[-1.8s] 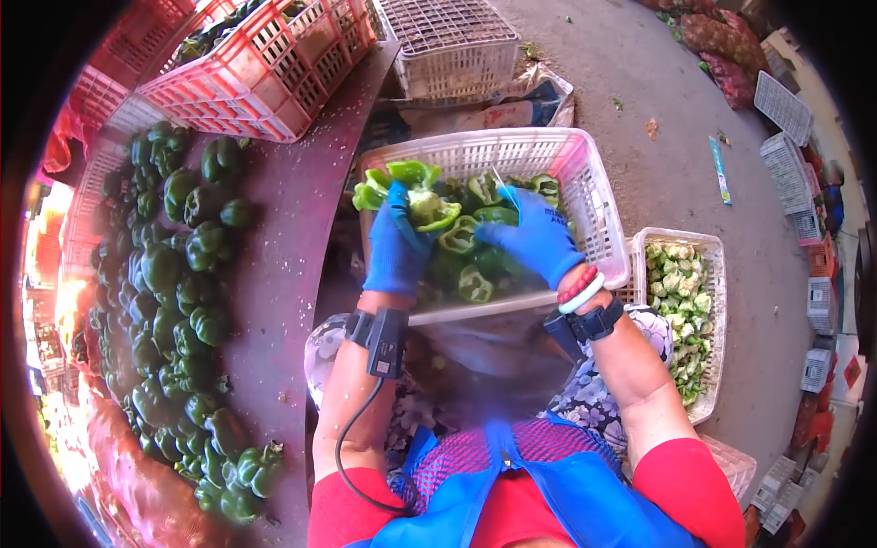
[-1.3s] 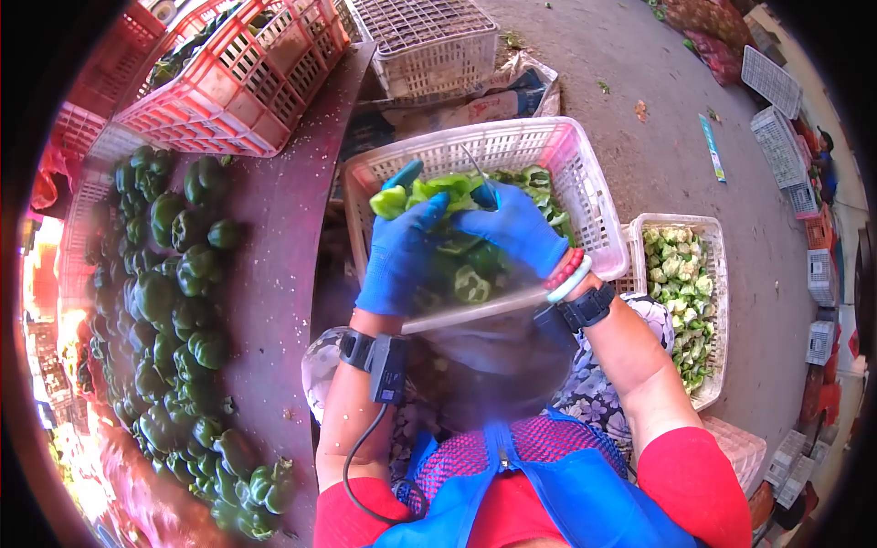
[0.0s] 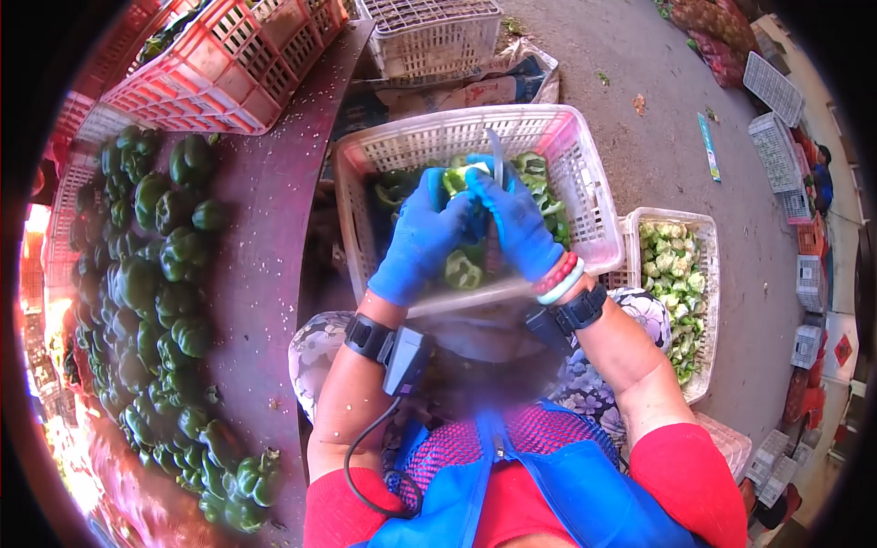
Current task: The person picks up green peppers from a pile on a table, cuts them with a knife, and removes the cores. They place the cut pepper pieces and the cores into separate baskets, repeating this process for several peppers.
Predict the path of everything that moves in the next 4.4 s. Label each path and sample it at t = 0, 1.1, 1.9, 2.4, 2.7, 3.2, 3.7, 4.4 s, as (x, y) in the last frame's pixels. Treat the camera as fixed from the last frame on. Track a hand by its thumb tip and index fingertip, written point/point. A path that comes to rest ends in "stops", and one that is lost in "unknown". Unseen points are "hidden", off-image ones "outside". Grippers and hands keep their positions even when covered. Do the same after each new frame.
small curved knife: (496, 158) (481, 174) (505, 216) (442, 216) (477, 174) (471, 188) (442, 231) (480, 217)
split green pepper: (462, 181) (460, 203) hidden hidden hidden hidden hidden hidden
large green bell pepper: (258, 478) (258, 478) (254, 481) (277, 303) (439, 231) (408, 219) (418, 210) (366, 220)
left hand: (469, 199)/(461, 184) (476, 215)/(467, 190) (247, 476)/(243, 472) (307, 317)/(257, 301) (410, 233)/(393, 186) (405, 231)/(382, 191) (426, 233)/(381, 187) (362, 239)/(346, 194)
right hand: (478, 170)/(471, 166) (471, 183)/(462, 212) (496, 189)/(477, 201) (438, 235)/(408, 222) (489, 202)/(444, 186) (464, 227)/(469, 158) (450, 242)/(447, 179) (466, 235)/(474, 193)

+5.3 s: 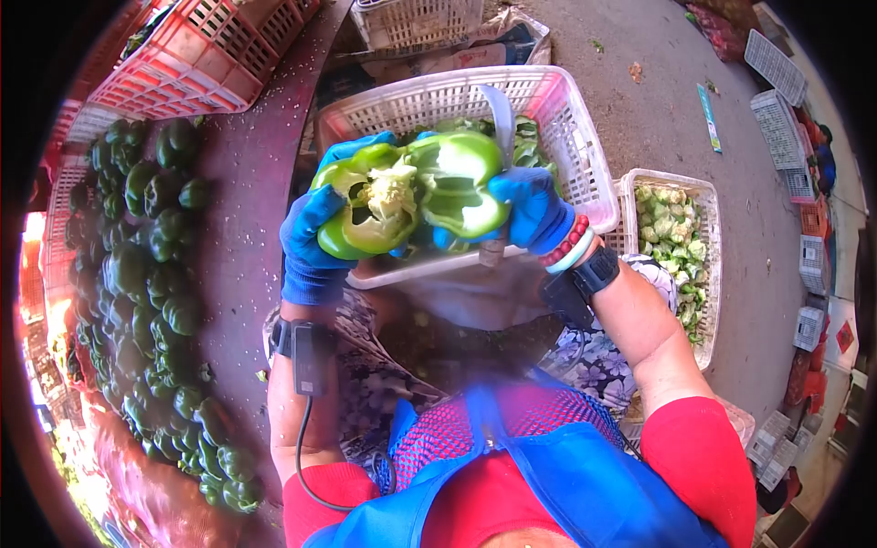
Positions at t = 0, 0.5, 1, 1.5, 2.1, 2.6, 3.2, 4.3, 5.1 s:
small curved knife: (503, 137) (440, 146) (430, 200) (489, 153) (559, 93) (549, 118) (500, 173) hidden (511, 139)
large green bell pepper: (408, 196) (399, 164) (422, 203) (423, 198) (513, 125) hidden hidden hidden hidden
green bell pepper: (236, 462) (236, 462) (236, 462) (236, 462) (236, 462) (236, 462) (237, 453) (404, 182) (439, 210)
left hand: (322, 185)/(374, 140) (386, 161)/(366, 125) (414, 218)/(398, 198) (413, 182)/(423, 178) (307, 124)/(349, 118) (290, 477)/(283, 477) (241, 454)/(226, 445) (426, 209)/(385, 170) (417, 239)/(419, 183)
right hand: (492, 180)/(436, 181) (420, 181)/(411, 158) (428, 236)/(429, 182) (437, 200)/(424, 170) (529, 129)/(539, 107) (543, 97)/(523, 92) (479, 135)/(450, 140) (420, 217)/(434, 135) (474, 207)/(446, 157)

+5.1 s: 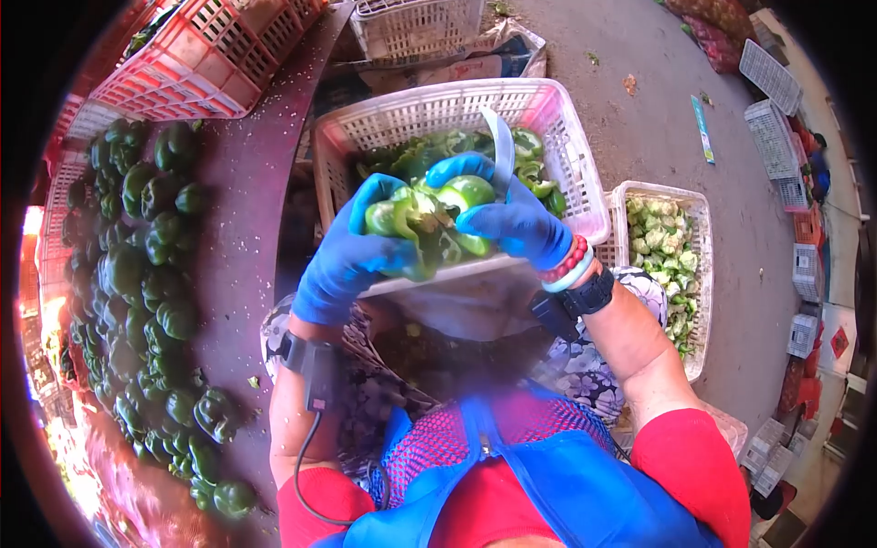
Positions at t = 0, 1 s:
small curved knife: (502, 153) (470, 170)
left hand: (408, 250)/(412, 195) (447, 217)/(424, 196)
right hand: (464, 220)/(438, 170) (442, 218)/(445, 182)

